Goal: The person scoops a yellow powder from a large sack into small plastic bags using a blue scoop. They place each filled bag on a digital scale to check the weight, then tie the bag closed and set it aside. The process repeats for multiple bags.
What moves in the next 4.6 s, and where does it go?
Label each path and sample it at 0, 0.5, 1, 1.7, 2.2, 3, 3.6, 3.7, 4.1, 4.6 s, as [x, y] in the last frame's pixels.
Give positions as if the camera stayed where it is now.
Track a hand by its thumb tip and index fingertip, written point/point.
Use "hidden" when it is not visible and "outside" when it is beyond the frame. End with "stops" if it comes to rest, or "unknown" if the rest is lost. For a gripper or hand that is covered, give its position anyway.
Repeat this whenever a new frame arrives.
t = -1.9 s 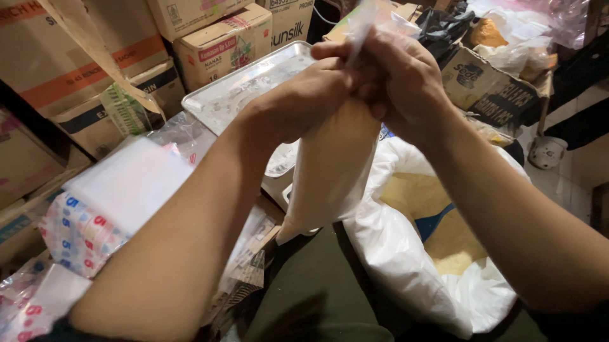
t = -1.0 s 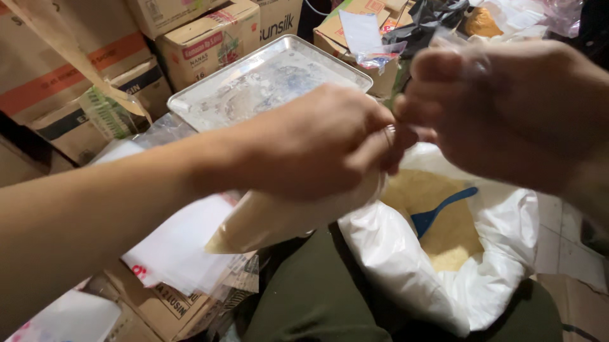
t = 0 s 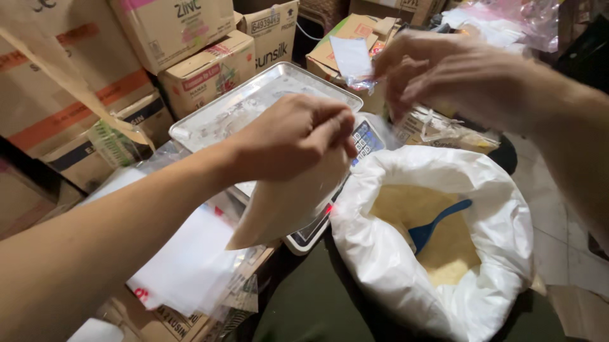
small clear plastic bag of yellow powder: [290, 198] [297, 163] [480, 43] [299, 118] [288, 130] [286, 146] [276, 135] [276, 135] [278, 135] [283, 139]
left hand: [344, 122]/[343, 146] [358, 96]/[347, 111] outside [293, 63]/[299, 58] [285, 81]/[283, 73] [266, 85]/[229, 61] [262, 89]/[226, 52] [259, 88]/[225, 53] [266, 68]/[230, 19] [280, 81]/[285, 74]
right hand: [394, 97]/[378, 75] [402, 100]/[404, 105] [376, 19]/[375, 26] [309, 72]/[306, 75] [282, 59]/[281, 75] [267, 88]/[273, 87] [275, 94]/[266, 79] [276, 95]/[269, 81] [276, 88]/[279, 85] [285, 68]/[289, 77]

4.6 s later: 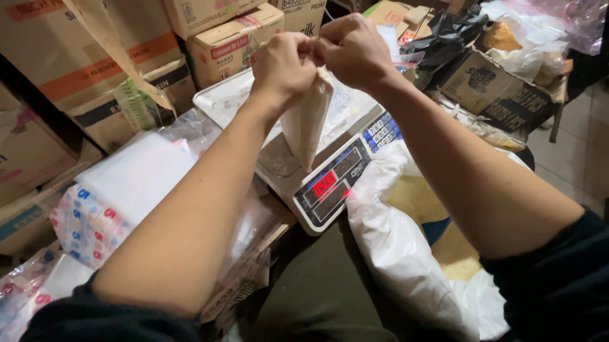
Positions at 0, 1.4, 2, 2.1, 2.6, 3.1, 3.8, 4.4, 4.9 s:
small clear plastic bag of yellow powder: [306, 116] [307, 102] [375, 92] [396, 95] [563, 180] outside outside [510, 306] [521, 301]
left hand: [311, 55]/[316, 49] [272, 91]/[304, 98] [339, 67]/[367, 73] [359, 70]/[387, 77] [526, 140]/[537, 156] outside outside/[597, 270] [592, 255]/[585, 263] [591, 248]/[588, 258]
right hand: [318, 41]/[320, 52] [294, 137]/[317, 92] [355, 123]/[382, 83] [374, 125]/[403, 86] [523, 200]/[576, 177] outside outside/[607, 333] [519, 311]/[501, 308] [552, 279]/[548, 268]

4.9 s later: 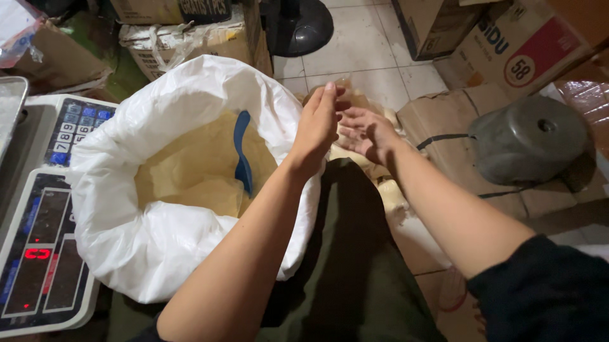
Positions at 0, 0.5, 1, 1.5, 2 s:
left hand: [329, 86]/[344, 90] [283, 89]/[285, 84] [118, 127]/[132, 116] outside outside
right hand: [353, 118]/[349, 109] [351, 95]/[355, 87] [231, 69]/[237, 63] outside outside

